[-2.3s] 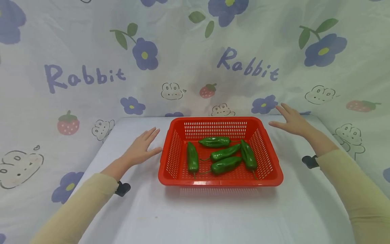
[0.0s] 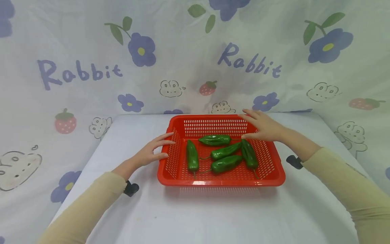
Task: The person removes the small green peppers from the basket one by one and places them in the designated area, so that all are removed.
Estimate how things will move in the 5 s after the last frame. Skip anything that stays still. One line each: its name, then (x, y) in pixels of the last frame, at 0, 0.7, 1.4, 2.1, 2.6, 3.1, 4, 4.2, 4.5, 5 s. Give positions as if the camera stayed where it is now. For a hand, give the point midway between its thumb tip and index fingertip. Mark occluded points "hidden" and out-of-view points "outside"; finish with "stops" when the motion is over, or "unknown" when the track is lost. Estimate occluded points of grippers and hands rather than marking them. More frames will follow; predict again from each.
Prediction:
small green pepper: (193, 156) (193, 156) (193, 156) (193, 156) (193, 156) (193, 156) (192, 160) (192, 158) (194, 154) (196, 141)
right hand: (234, 127) (224, 132) (207, 138) (195, 149) (186, 159) (184, 163) (184, 163) (183, 161) (185, 157) (187, 144)

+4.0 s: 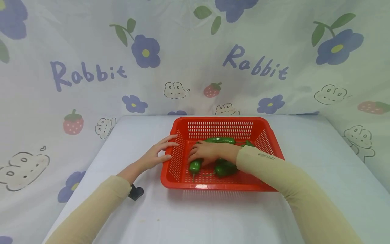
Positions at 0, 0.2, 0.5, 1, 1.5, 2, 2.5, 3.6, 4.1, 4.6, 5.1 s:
small green pepper: (196, 163) (195, 161) (198, 157) (201, 144) (206, 130) (216, 115) (238, 100) (282, 102) (288, 113) (289, 124) (286, 133)
right hand: (187, 166) (187, 164) (189, 159) (191, 146) (195, 133) (205, 118) (226, 99) (273, 97) (281, 107) (283, 118) (281, 129)

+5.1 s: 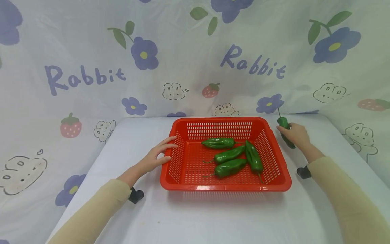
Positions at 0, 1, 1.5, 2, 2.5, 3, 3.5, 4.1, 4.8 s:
right hand: (280, 128) (279, 137) (278, 134) (280, 131) (281, 118) (268, 111) (243, 122) (221, 145) (215, 165)

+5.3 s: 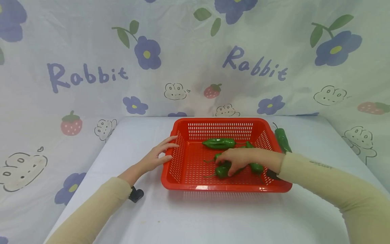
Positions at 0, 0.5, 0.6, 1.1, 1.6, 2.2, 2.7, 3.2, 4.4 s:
small green pepper: (229, 169) (229, 171) (229, 171) (229, 171) (229, 163) (231, 141) (241, 132) (257, 122) (294, 103)
right hand: (217, 171) (218, 176) (218, 176) (218, 176) (215, 167) (218, 141) (228, 127) (244, 114) (287, 90)

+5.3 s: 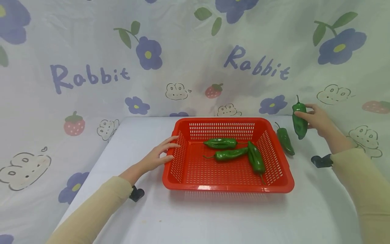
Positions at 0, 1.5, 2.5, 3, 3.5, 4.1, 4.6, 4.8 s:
small green pepper: (300, 120) (296, 141) stops
right hand: (297, 108) (291, 132) (293, 125) (287, 113) (276, 108) (256, 111) (237, 119) (230, 122)

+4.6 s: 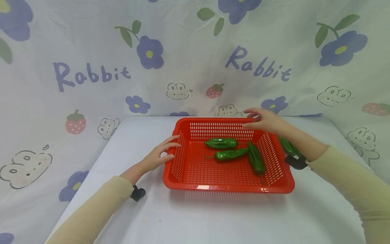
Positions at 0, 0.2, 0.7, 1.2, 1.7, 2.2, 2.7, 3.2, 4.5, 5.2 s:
small green pepper: (230, 155) (230, 155) (230, 155) (230, 155) (227, 155) (226, 155) (226, 155) (225, 153) (229, 136) (243, 124)
right hand: (237, 119) (231, 123) (220, 139) (217, 151) (217, 156) (217, 157) (217, 157) (215, 155) (217, 135) (234, 117)

